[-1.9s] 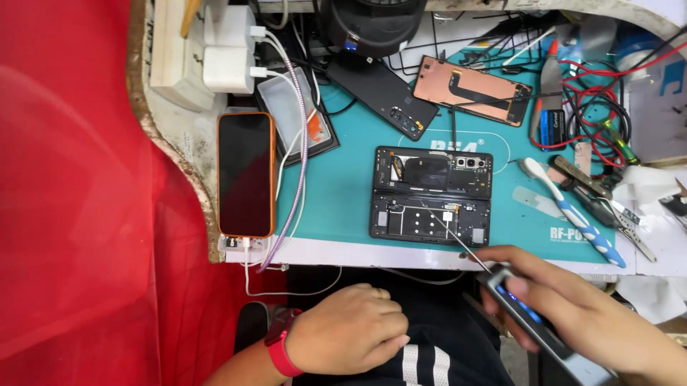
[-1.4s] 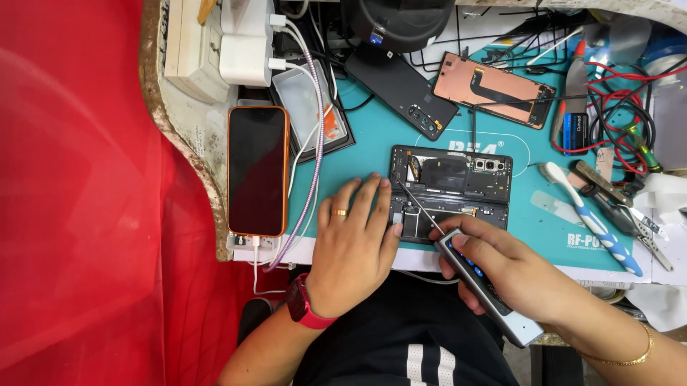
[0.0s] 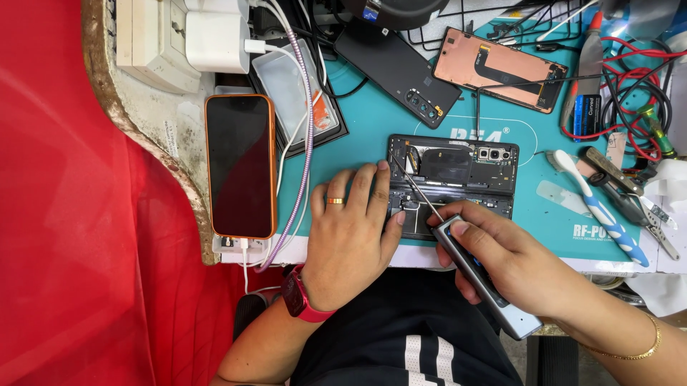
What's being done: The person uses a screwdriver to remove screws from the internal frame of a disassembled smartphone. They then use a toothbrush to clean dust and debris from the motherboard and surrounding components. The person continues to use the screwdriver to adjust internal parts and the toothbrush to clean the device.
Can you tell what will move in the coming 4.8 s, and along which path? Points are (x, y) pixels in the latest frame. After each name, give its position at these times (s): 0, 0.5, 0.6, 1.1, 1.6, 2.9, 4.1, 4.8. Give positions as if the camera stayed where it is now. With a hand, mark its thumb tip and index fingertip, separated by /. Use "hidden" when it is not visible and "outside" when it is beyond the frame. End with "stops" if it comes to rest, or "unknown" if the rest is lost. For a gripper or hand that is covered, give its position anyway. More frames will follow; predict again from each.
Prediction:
grey electric screwdriver: (483, 277) (483, 274) (483, 274) (481, 269) (481, 267) (553, 298) (492, 258) (493, 255)
left hand: (402, 213)/(385, 165) (402, 213)/(385, 165) (402, 213)/(385, 165) (401, 213)/(384, 165) (401, 212)/(384, 164) (371, 266)/(361, 271) (403, 239)/(393, 201) (401, 237)/(392, 200)
right hand: (455, 222)/(426, 226) (454, 218)/(426, 223) (455, 218)/(425, 222) (453, 213)/(426, 218) (453, 211)/(426, 214) (529, 284)/(494, 273) (457, 211)/(435, 215) (460, 205)/(436, 210)

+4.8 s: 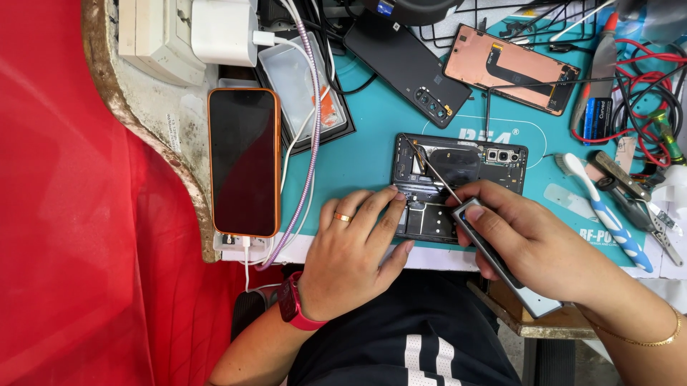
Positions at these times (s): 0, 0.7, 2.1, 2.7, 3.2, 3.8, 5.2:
grey electric screwdriver: (502, 258) (509, 259) (526, 265) (537, 270) (543, 272) (547, 308) (562, 192)
left hand: (410, 239)/(401, 201) (411, 239)/(402, 202) (411, 239)/(403, 200) (411, 240)/(402, 200) (411, 240)/(402, 200) (414, 263)/(413, 219) (452, 240)/(443, 221)
right hand: (470, 207)/(445, 211) (478, 209)/(452, 213) (496, 214)/(469, 214) (510, 216)/(480, 214) (517, 218)/(487, 216) (536, 311)/(500, 289) (556, 200)/(545, 164)

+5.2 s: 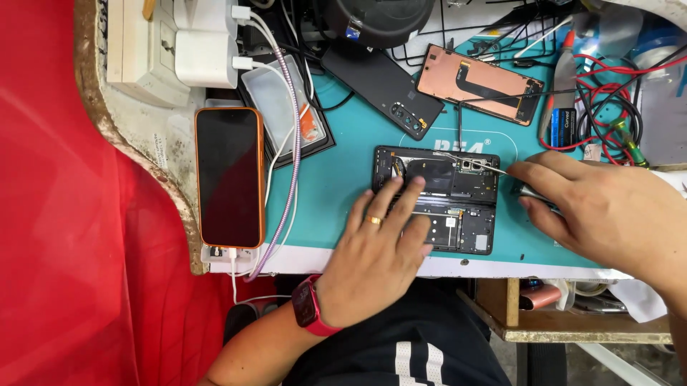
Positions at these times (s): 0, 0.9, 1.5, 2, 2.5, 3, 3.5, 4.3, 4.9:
grey electric screwdriver: (534, 194) (516, 186) (497, 182) (474, 257) (387, 323) (327, 314) (317, 317) (327, 327) (387, 327)
blue and white toothbrush: (573, 213) (573, 213) (573, 213) (573, 213) (582, 216) (550, 203) (451, 197) (488, 229) (570, 235)
left hand: (430, 243)/(420, 224) (429, 237)/(413, 220) (427, 237)/(413, 218) (440, 292)/(432, 224) (371, 302)/(382, 258) (302, 288)/(314, 247) (290, 297)/(302, 252) (305, 304)/(319, 258) (364, 293)/(386, 249)
right hand: (528, 202)/(516, 168) (512, 192)/(496, 160) (493, 183)/(479, 155) (461, 277)/(462, 218) (592, 245)/(605, 227) (579, 258)/(573, 224) (472, 244)/(464, 203) (533, 266)/(514, 240) (634, 254)/(633, 239)

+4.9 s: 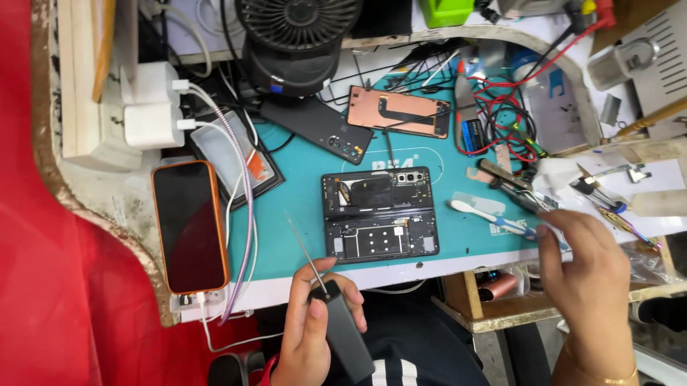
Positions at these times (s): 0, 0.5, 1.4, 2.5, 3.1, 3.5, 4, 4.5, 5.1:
grey electric screwdriver: (343, 330) (319, 329) (256, 291) (268, 264) stops
dark flat-handled scraper blade: (505, 175) (502, 173) (431, 170) (405, 166) (417, 163) (408, 159) (398, 161) (385, 161) (360, 152)
left hand: (316, 302)/(336, 262) (311, 301)/(319, 261) (347, 273)/(354, 230) (352, 250)/(358, 202) stops
right hand: (546, 227)/(542, 215) (509, 183)/(504, 165) (404, 181)/(415, 170) (412, 177)/(392, 171) (408, 167)/(391, 163) (399, 163)/(386, 159) (390, 165)/(374, 161) (377, 163)/(360, 162) (379, 144)/(357, 151)

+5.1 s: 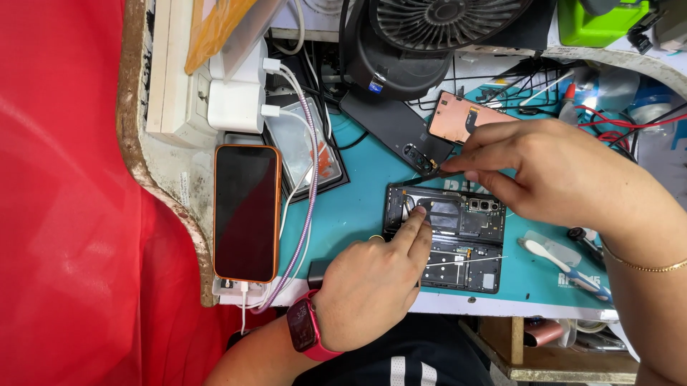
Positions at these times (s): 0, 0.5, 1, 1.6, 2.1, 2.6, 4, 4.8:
grey electric screwdriver: (319, 272) (319, 275) (319, 274) (319, 276) (319, 276) (297, 319) (331, 297) (347, 300)
blue and white toothbrush: (573, 273) (573, 273) (573, 273) (573, 273) (573, 273) (573, 273) (492, 191) (462, 193)
dark flat-handled scraper blade: (445, 173) (420, 173) (413, 170) (411, 173) (411, 166) (659, 275) hidden hidden
left hand: (410, 272)/(426, 227) (406, 270)/(424, 228) (407, 272)/(424, 227) (400, 268)/(422, 228) (408, 274)/(422, 230) (398, 322)/(406, 275) (427, 303)/(436, 251) (430, 297)/(443, 249)
right hand: (476, 172)/(445, 172) (471, 155)/(427, 167) (466, 155)/(429, 164) (463, 165)/(426, 168) (454, 151)/(429, 157) (653, 280)/(661, 266) (559, 213)/(520, 202) (523, 211)/(472, 198)

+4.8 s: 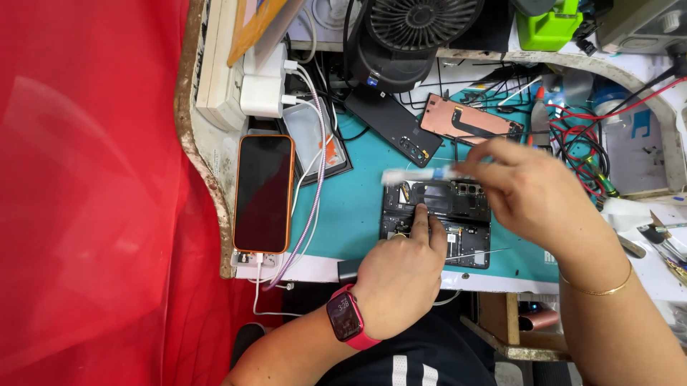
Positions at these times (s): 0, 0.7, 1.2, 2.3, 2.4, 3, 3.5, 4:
grey electric screwdriver: (350, 270) (410, 283) (469, 335) (450, 290) (450, 293) (449, 293) (456, 293) (479, 298)
blue and white toothbrush: (449, 173) (560, 214) (561, 242) stops
left hand: (424, 267)/(434, 222) (438, 272)/(431, 234) (473, 315)/(470, 294) (402, 233)/(400, 194) (403, 233)/(401, 193) (402, 234)/(400, 193) (406, 235)/(405, 191) (435, 232)/(435, 188)
right hand: (497, 180)/(454, 170) (596, 243)/(583, 225) (496, 370)/(468, 288) (435, 237)/(415, 241) (435, 241)/(416, 243) (435, 240)/(415, 244) (444, 239)/(422, 244) (469, 245)/(445, 248)

